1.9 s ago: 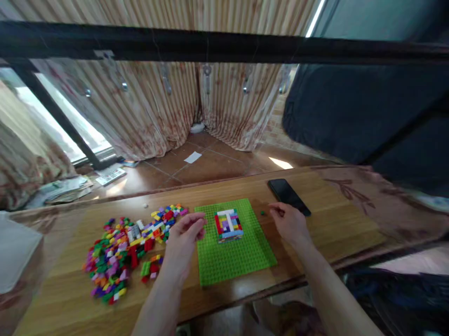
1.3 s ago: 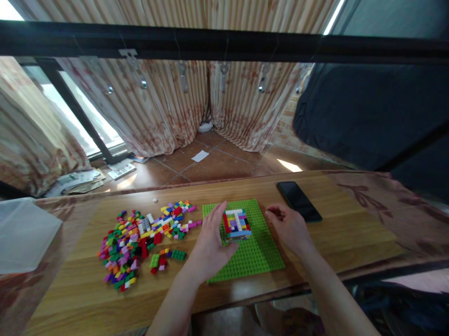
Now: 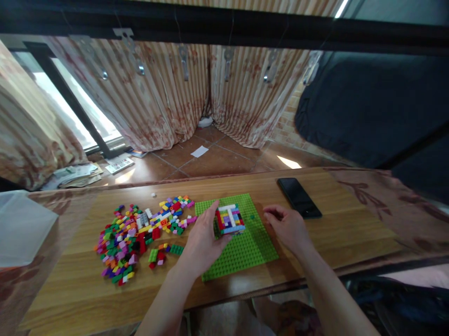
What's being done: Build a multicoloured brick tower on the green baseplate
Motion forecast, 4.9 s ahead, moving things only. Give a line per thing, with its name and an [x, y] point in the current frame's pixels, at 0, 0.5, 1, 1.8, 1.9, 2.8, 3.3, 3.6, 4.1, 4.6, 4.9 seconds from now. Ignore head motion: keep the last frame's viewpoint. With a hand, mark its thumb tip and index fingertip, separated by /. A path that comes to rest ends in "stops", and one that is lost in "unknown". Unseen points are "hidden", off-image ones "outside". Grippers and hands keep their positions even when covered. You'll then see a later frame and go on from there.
small dark green brick: [253, 217] [252, 217] [244, 227] stops
left hand: [227, 235]/[219, 202] [226, 236]/[219, 203] [226, 236]/[218, 203] [229, 226]/[218, 201] [227, 223]/[227, 206] [241, 232]/[250, 231] [223, 222]/[232, 216] [165, 203]/[163, 198] [93, 222]/[84, 219] [78, 227]/[70, 223] [84, 223]/[79, 220]
right hand: [266, 212]/[263, 213] [254, 215]/[251, 217] [247, 227]/[241, 227] [246, 228]/[243, 228] [246, 228]/[243, 229] [244, 227]/[243, 228] [248, 229]/[244, 221] [251, 225]/[249, 224] [183, 270]/[178, 276] [140, 259]/[146, 257] [144, 251]/[147, 254]

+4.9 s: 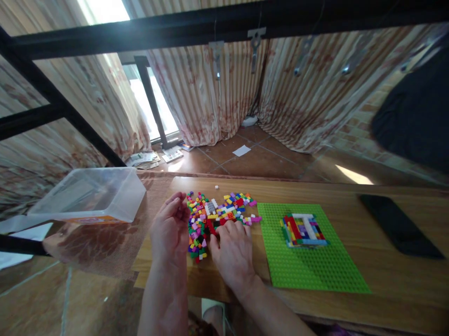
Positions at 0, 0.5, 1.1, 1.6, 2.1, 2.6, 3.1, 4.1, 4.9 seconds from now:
long red brick: [210, 227] [242, 223] [301, 249] [326, 225] [322, 225] [321, 225] [320, 227] [325, 229] [321, 228]
left hand: [181, 199]/[178, 196] [253, 212]/[248, 206] [323, 241]/[300, 217] [291, 215]/[281, 209] [292, 217]/[284, 211] [291, 218]/[284, 212] [293, 218]/[287, 213] [300, 224]/[291, 217] [300, 224]/[291, 216]
right hand: [214, 235]/[215, 238] [246, 229]/[246, 231] [306, 263]/[301, 235] [333, 240]/[322, 216] [329, 242]/[317, 216] [330, 221]/[316, 218] [317, 218]/[313, 227] [320, 217]/[322, 229] [318, 217]/[317, 226]

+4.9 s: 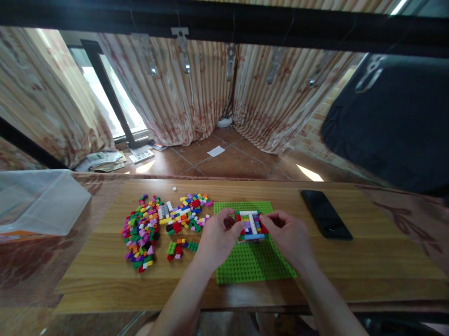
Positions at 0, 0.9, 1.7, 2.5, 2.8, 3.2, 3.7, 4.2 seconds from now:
left hand: [245, 222]/[240, 215] [242, 223]/[242, 218] [242, 224]/[242, 218] [242, 223]/[242, 217] [243, 224]/[242, 218] [243, 224]/[243, 220] [248, 222]/[251, 209] [259, 220]/[271, 218]
right hand: [260, 215]/[262, 223] [260, 222]/[259, 225] [259, 222]/[263, 227] [262, 218]/[265, 226] [264, 218]/[266, 224] [263, 220]/[268, 229] [265, 222]/[269, 231] [266, 225]/[271, 236]

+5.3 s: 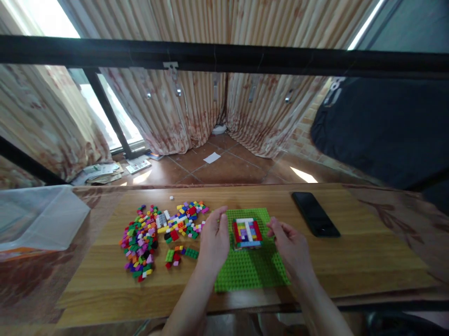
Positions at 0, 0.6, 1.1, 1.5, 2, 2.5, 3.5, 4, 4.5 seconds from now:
pink brick: hidden [206, 227] [206, 227] [206, 227] [206, 228] [203, 226] [245, 226] [241, 229] [241, 227]
left hand: [225, 216]/[229, 210] [232, 226]/[236, 221] [182, 210]/[187, 204] [164, 210]/[166, 203] [157, 212]/[159, 206] [183, 219]/[187, 217] [224, 227]/[225, 229] [233, 230]/[237, 232] [239, 235]/[241, 230]
right hand: [269, 220]/[265, 232] [257, 217]/[252, 229] [225, 250]/[218, 248] [194, 261]/[192, 251] [207, 233]/[202, 230] [203, 229]/[200, 229] [247, 223]/[242, 223] [243, 228]/[239, 230] [244, 228]/[239, 234]

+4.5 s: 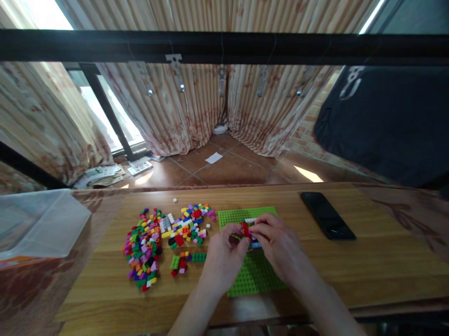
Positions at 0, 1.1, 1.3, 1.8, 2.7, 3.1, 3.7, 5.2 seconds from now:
left hand: [248, 239]/[250, 233] [249, 240]/[250, 236] [250, 239]/[250, 235] [251, 240]/[250, 235] [250, 238]/[249, 233] [250, 239]/[250, 234] [247, 239]/[251, 224] [198, 215]/[197, 211]
right hand: [253, 232]/[248, 238] [253, 231]/[247, 236] [253, 230]/[248, 236] [253, 230]/[249, 235] [252, 226]/[247, 228] [251, 222]/[246, 221] [252, 222]/[245, 224] [271, 225]/[258, 220]

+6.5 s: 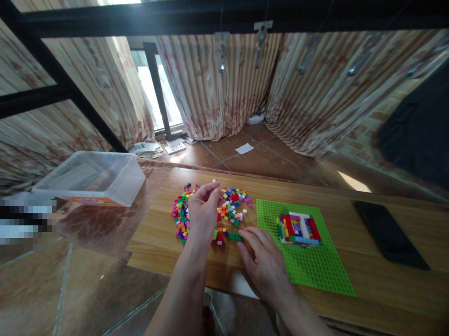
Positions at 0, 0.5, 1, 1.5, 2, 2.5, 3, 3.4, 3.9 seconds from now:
long dark green brick: [235, 236] [239, 234] [298, 223] [297, 223] [299, 224] [301, 228] [300, 228] [299, 227] [303, 224]
left hand: [222, 189]/[221, 185] [225, 189]/[222, 186] [250, 202]/[250, 200] [255, 203]/[255, 201] [255, 204]/[254, 201] [295, 233]/[302, 225] [296, 234]/[300, 228] [295, 234]/[301, 228] [287, 221]/[290, 213]
right hand: [242, 242]/[237, 233] [240, 238]/[237, 232] [300, 226]/[300, 217] [294, 225]/[295, 218] [306, 224]/[302, 220] [305, 221]/[305, 216] [301, 219]/[314, 212] [299, 218]/[307, 209] [329, 214]/[328, 208]

